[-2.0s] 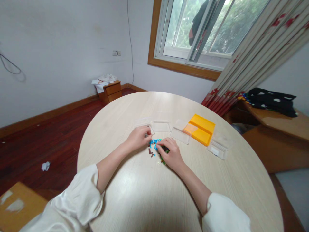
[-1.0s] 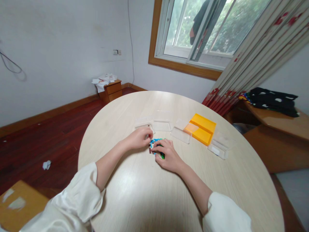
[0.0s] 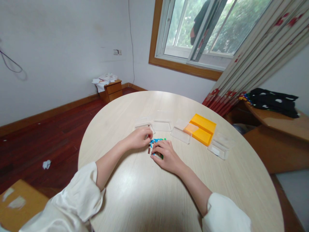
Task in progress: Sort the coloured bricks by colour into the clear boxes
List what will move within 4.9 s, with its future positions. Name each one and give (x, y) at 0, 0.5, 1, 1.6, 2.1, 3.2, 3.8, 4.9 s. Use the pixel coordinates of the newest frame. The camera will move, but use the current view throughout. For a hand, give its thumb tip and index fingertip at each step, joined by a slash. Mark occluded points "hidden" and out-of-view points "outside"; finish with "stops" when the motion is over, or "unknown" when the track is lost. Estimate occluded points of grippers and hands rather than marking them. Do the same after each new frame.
left hand: (148, 139)/(151, 142) (148, 139)/(151, 142) (155, 144)/(154, 144) (154, 140)/(153, 141) (145, 132)/(144, 134) (148, 146)/(150, 147) (149, 143)/(151, 146) (157, 139)/(159, 140)
right hand: (152, 156)/(151, 155) (153, 155)/(153, 156) (159, 144)/(158, 146) (161, 145)/(157, 146) (158, 152)/(153, 153) (156, 148)/(154, 148) (159, 144)/(156, 144) (161, 142)/(162, 143)

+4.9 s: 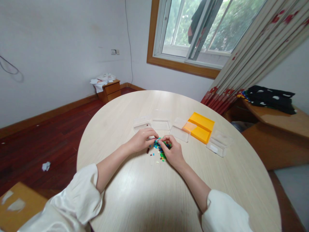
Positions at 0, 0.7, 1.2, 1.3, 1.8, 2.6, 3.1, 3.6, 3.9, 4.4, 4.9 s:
small brown brick: hidden hidden hidden hidden hidden (152, 148) (154, 146) (156, 142) (157, 141) (155, 136) hidden
left hand: (155, 138)/(158, 139) (150, 136)/(152, 137) (151, 140)/(153, 142) (151, 141)/(153, 143) (150, 141)/(152, 144) (150, 144)/(150, 146) (150, 141)/(152, 143) (153, 142)/(156, 144) (154, 142)/(156, 143) (152, 136)/(154, 137) (143, 128)/(145, 127)
right hand: (160, 141)/(161, 142) (156, 145)/(152, 142) (157, 144)/(153, 141) (157, 145)/(152, 142) (155, 146)/(152, 145) (154, 149)/(151, 149) (155, 146)/(153, 147) (158, 142)/(156, 143) (158, 141)/(157, 143) (160, 140)/(159, 142) (158, 143)/(157, 143)

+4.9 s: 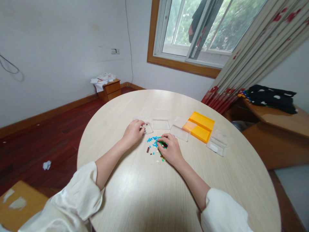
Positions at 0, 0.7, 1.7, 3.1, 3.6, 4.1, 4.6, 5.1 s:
small brown brick: hidden hidden hidden hidden (163, 143) (160, 141) (158, 138) hidden
left hand: (143, 128)/(145, 127) (158, 141)/(158, 142) (149, 143)/(152, 145) (154, 138)/(153, 141) (154, 137)/(152, 141) (158, 142)/(160, 143) (156, 139)/(157, 140) (142, 128)/(143, 128)
right hand: (159, 143)/(157, 142) (159, 140)/(157, 142) (163, 145)/(161, 146) (166, 149)/(161, 147) (164, 143)/(162, 145) (161, 142)/(161, 142) (162, 142)/(160, 141) (163, 146)/(160, 147)

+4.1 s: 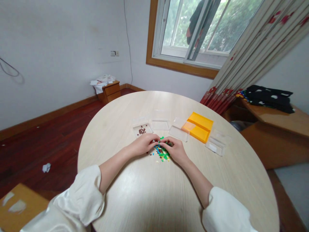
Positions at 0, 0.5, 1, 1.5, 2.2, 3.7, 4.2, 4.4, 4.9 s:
left hand: (157, 143)/(159, 144) (155, 140)/(156, 140) (141, 129)/(142, 129) (156, 145)/(156, 147) (157, 147)/(158, 148) (156, 143)/(160, 142) (157, 143)/(159, 143) (157, 143)/(160, 143) (155, 139)/(158, 139)

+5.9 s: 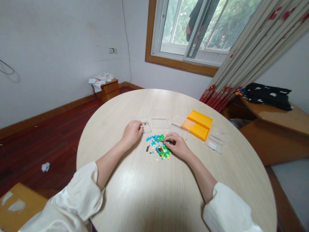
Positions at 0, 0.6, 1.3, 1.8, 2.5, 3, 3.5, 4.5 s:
left hand: (141, 127)/(142, 128) (153, 135)/(154, 135) (157, 140)/(160, 141) (159, 141)/(162, 142) (143, 128)/(145, 129) (147, 130)/(149, 130) (154, 138)/(154, 140) (158, 141)/(158, 143)

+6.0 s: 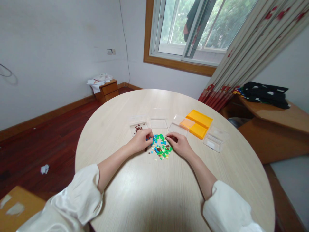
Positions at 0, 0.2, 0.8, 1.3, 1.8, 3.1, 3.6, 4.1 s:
small brown brick: (166, 137) (167, 137) (165, 138) (166, 139) (164, 136) (159, 138) stops
left hand: (151, 139)/(151, 140) (151, 139)/(151, 141) (153, 138)/(155, 138) (155, 140)/(152, 141) (156, 138)/(156, 140) (159, 136)/(157, 138) (162, 140)/(159, 143) (161, 139)/(159, 143)
right hand: (167, 138)/(165, 138) (167, 138)/(166, 138) (168, 139)/(164, 139) (166, 139)/(165, 142) (166, 136)/(164, 139) (161, 139)/(157, 138) stops

